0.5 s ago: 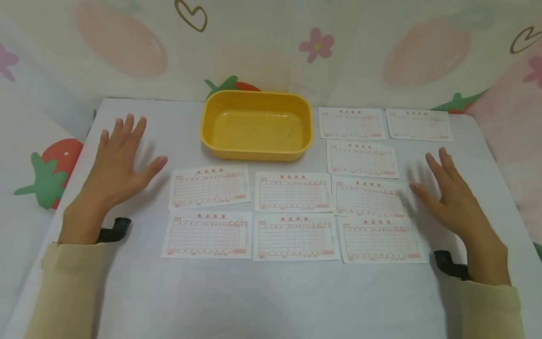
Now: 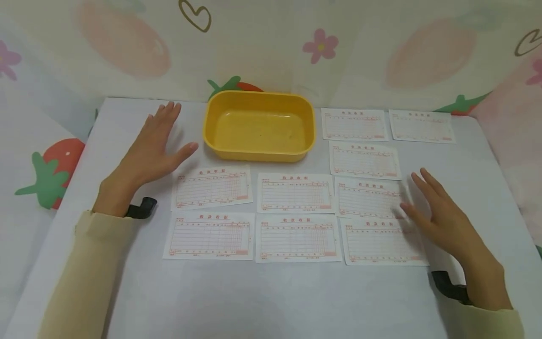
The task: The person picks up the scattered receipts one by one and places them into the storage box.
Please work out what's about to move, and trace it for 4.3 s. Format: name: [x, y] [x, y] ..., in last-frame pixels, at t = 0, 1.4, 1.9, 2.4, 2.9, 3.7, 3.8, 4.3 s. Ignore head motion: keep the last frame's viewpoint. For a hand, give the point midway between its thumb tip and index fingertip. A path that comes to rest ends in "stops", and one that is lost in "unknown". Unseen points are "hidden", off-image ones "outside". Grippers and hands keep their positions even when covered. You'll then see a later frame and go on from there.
white receipt with red print: [384, 241] [385, 242] [382, 246] [385, 247] [389, 242] [405, 212] [404, 207] [380, 169]
left hand: [192, 129] [222, 120] [223, 121] [223, 121] [225, 120] stops
right hand: [394, 189] [395, 231] [397, 232] [399, 236] [405, 237] [426, 214] [428, 208] [402, 169]

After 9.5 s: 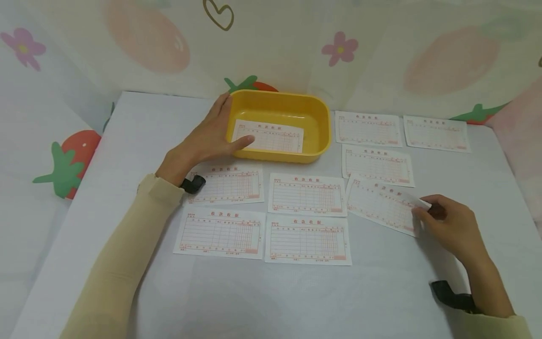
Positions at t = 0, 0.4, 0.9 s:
white receipt with red print: [385, 204] [388, 204] [398, 184]
right hand: [403, 205] [410, 200] [423, 183]

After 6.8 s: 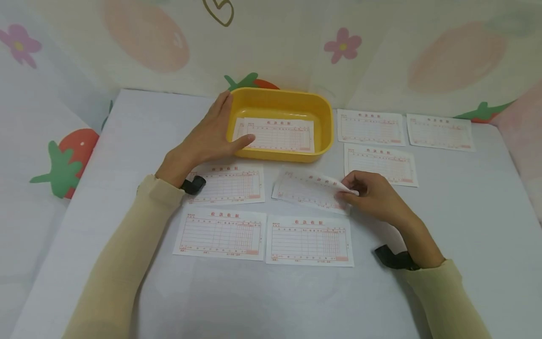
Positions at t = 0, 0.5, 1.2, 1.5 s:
white receipt with red print: [312, 189] [316, 181] [325, 176] [326, 168]
right hand: [332, 193] [332, 193] [341, 174] [349, 161]

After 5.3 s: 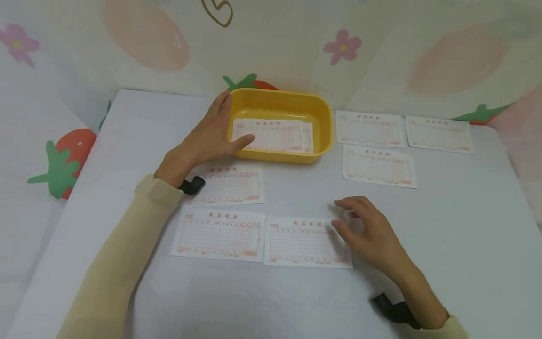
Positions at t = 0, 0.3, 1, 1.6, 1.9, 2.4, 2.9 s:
white receipt with red print: [307, 242] [307, 242] [308, 242] [308, 241] [308, 239] [307, 230] [312, 230]
right hand: [328, 213] [323, 222] [327, 230] [327, 231] [329, 230] [331, 230] [338, 221]

